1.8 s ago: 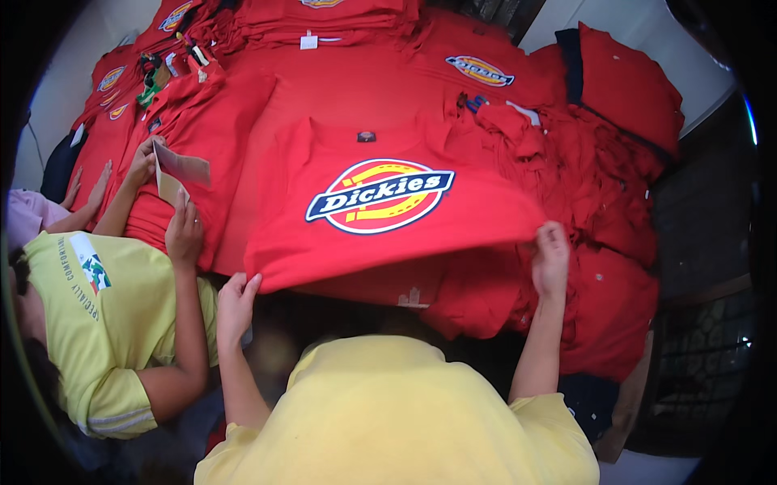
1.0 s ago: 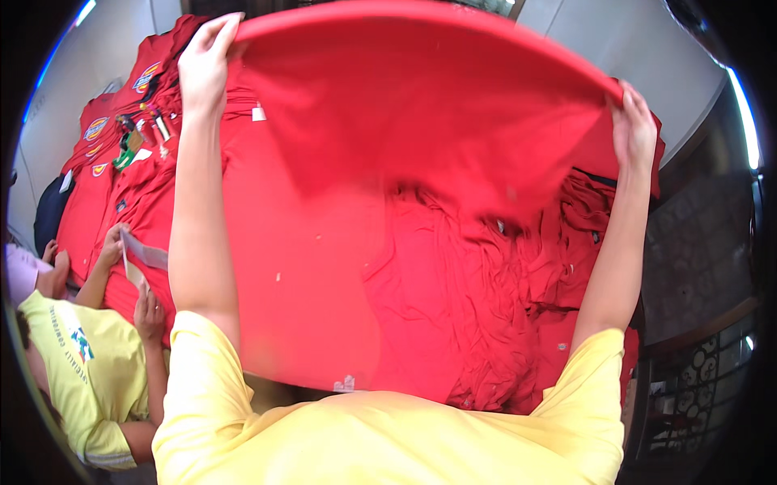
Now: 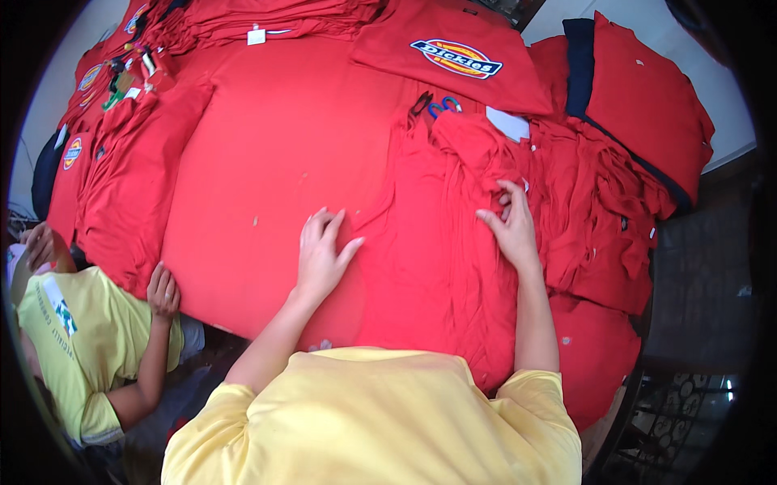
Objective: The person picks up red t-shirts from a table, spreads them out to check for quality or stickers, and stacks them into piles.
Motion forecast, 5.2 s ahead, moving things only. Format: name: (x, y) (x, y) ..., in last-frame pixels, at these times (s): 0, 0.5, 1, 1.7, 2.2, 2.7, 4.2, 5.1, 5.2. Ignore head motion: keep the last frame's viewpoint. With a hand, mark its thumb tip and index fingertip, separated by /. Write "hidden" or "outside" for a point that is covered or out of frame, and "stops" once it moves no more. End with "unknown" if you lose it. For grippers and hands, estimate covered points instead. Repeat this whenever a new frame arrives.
red Dickies t-shirt: (437, 249) (432, 257) (358, 265) (334, 280) (199, 387) (306, 372) (300, 245) (314, 272) (313, 272)
left hand: (352, 239)/(341, 214) (369, 319)/(370, 291) (203, 283)/(202, 262) (188, 333)/(190, 330) unknown
right hand: (481, 216)/(502, 184) (503, 203)/(503, 205) (358, 327)/(363, 310) (316, 233)/(324, 228) (246, 378)/(229, 343) (379, 370)/(365, 352) (390, 133)/(370, 129) (359, 124)/(373, 122) (359, 125)/(373, 123)

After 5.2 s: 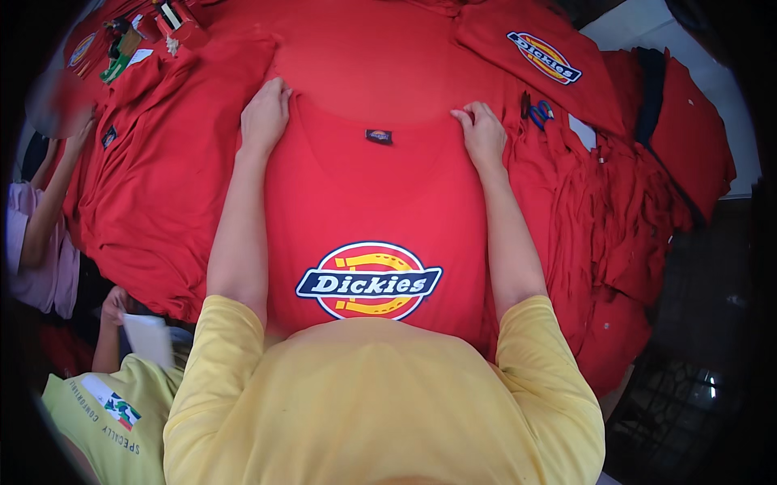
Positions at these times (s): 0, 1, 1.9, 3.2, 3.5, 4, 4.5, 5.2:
red Dickies t-shirt: (374, 249) (378, 239) (377, 243) (359, 271) (365, 276) (350, 263) (350, 277) (393, 300)
black thread snips: (524, 105) (524, 105) (524, 105) hidden (488, 97) (339, 430) (369, 380) (475, 241)
left hand: (288, 92)/(282, 94) (309, 93)/(291, 96) (436, 176)/(437, 143) (426, 274)/(427, 268) (422, 270)/(421, 267) (394, 271)/(394, 268) (413, 264)/(409, 254) (433, 228)/(431, 225)
right hand: (459, 112)/(470, 112) (458, 110)/(465, 103) (449, 111)/(455, 111) (520, 85)/(527, 83) (505, 109)/(496, 96) (366, 423)/(333, 423) (383, 377)/(353, 378) (476, 253)/(485, 238)

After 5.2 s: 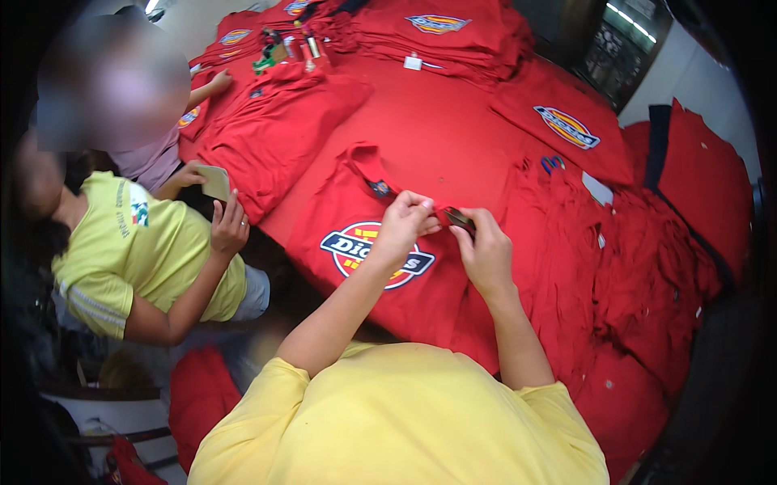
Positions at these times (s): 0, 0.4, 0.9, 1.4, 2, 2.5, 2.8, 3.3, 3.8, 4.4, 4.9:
red Dickies t-shirt: (382, 257) (384, 254) (383, 256) (394, 242) (396, 239) (398, 250) stops
black thread snips: (460, 219) (449, 217) (470, 210) hidden hidden hidden hidden (494, 151) stops
left hand: (427, 199)/(429, 203) (428, 202)/(429, 207) (421, 202)/(426, 208) (335, 281)/(318, 251) (241, 110)/(210, 119) (375, 160)/(370, 144) (374, 151)/(367, 140) (354, 141)/(344, 139) (363, 134)/(363, 126) (374, 149)/(376, 139) (381, 138)/(372, 133)
right hand: (458, 229)/(467, 216) (449, 225)/(457, 214) (450, 214)/(463, 199) (482, 160)/(486, 155) (489, 174)/(497, 169) (492, 175)/(498, 171) (499, 175)/(509, 174) (499, 165)/(512, 156) (506, 180)/(512, 179) (488, 176)/(493, 169) (490, 172)/(497, 173)

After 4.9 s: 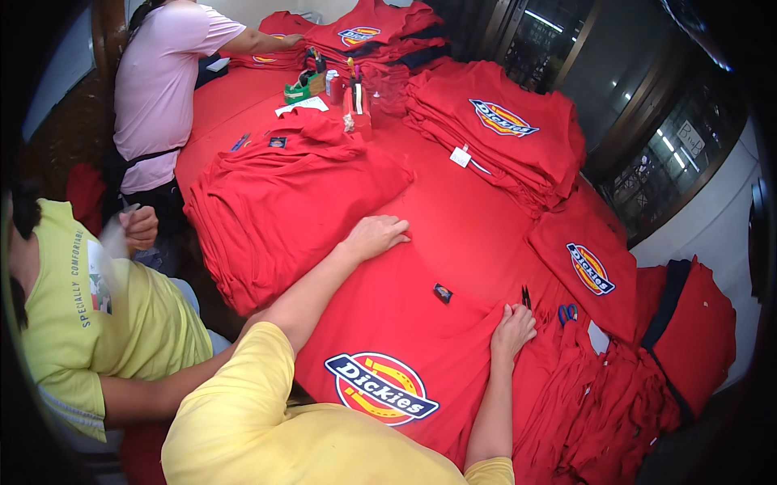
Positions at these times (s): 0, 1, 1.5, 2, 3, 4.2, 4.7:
red Dickies t-shirt: (395, 366) (392, 369) (394, 365) (388, 370) (388, 369) (405, 389) (397, 389)
left hand: (406, 242)/(398, 232) (398, 229)/(389, 223) (405, 239)/(403, 232) (437, 322)/(444, 293) (351, 355)/(345, 329) (338, 371)/(336, 365) (348, 344)/(349, 333)
right hand: (507, 308)/(513, 309) (502, 287)/(511, 290) (493, 300)/(499, 296) (467, 316)/(490, 299) (396, 248)/(392, 230) (345, 389)/(352, 376) (389, 389)/(389, 382)

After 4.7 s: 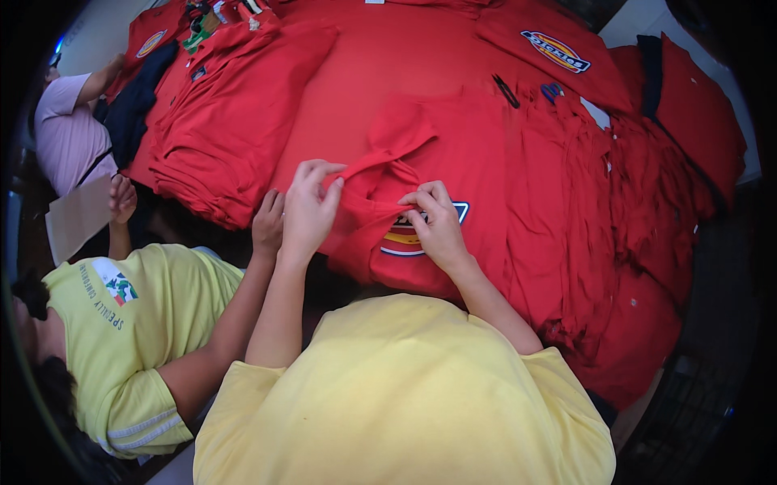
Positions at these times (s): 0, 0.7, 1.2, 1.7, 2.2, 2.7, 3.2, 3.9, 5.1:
red Dickies t-shirt: (415, 206) (403, 201) (398, 211) (402, 207) (404, 217) (396, 195) (401, 200) (400, 211) (387, 98)
black thread snips: (505, 91) (505, 91) (505, 91) (505, 91) (505, 91) (503, 86) (442, 164) (441, 170) (554, 88)
left hand: (345, 184)/(342, 175) (376, 219)/(379, 186) (398, 238)/(407, 216) (294, 235)/(284, 220) (404, 155)/(400, 119) (408, 158)/(403, 147) (405, 150)/(408, 139) (419, 164)/(423, 149) (326, 109)/(311, 82)
right hand: (409, 213)/(405, 205) (446, 200)/(451, 197) (480, 208)/(469, 202) (514, 226)/(518, 222) (424, 135)/(417, 131) (502, 91)/(511, 86) (431, 169)/(443, 157) (433, 178)/(446, 168) (544, 95)/(544, 85)

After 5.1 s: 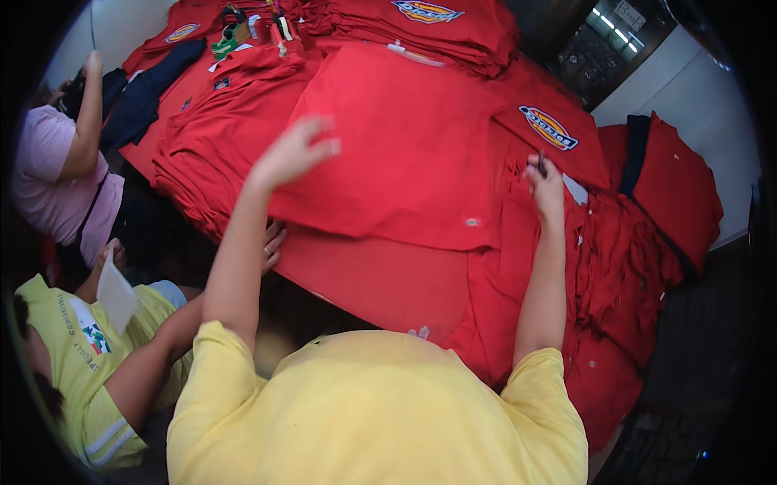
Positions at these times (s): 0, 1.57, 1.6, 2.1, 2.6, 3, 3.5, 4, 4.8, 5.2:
red Dickies t-shirt: (388, 152) (395, 153) (397, 152) (402, 232) (405, 171) (391, 189) (402, 183) (406, 155) (442, 167) (459, 117)
black thread snips: (541, 165) (531, 249) (531, 247) (543, 218) (556, 180) (555, 177) (554, 172) (601, 168) (670, 166) (681, 232)
left hand: (332, 149)/(324, 120) (261, 197)/(275, 181) (265, 194)/(277, 180) (181, 226)/(186, 223) (332, 146)/(318, 110) (307, 295)/(315, 265) (295, 119)/(311, 118) (305, 181)/(300, 175) (219, 3)/(209, 3) (191, 39)/(192, 37)
right hand: (532, 171)/(533, 162) (520, 249)/(519, 249) (521, 247)/(520, 246) (607, 323)/(605, 320) (545, 181)/(539, 171) (453, 315)/(444, 290) (541, 189)/(537, 182) (491, 230)/(503, 227) (655, 156)/(657, 150) (667, 205)/(666, 200)

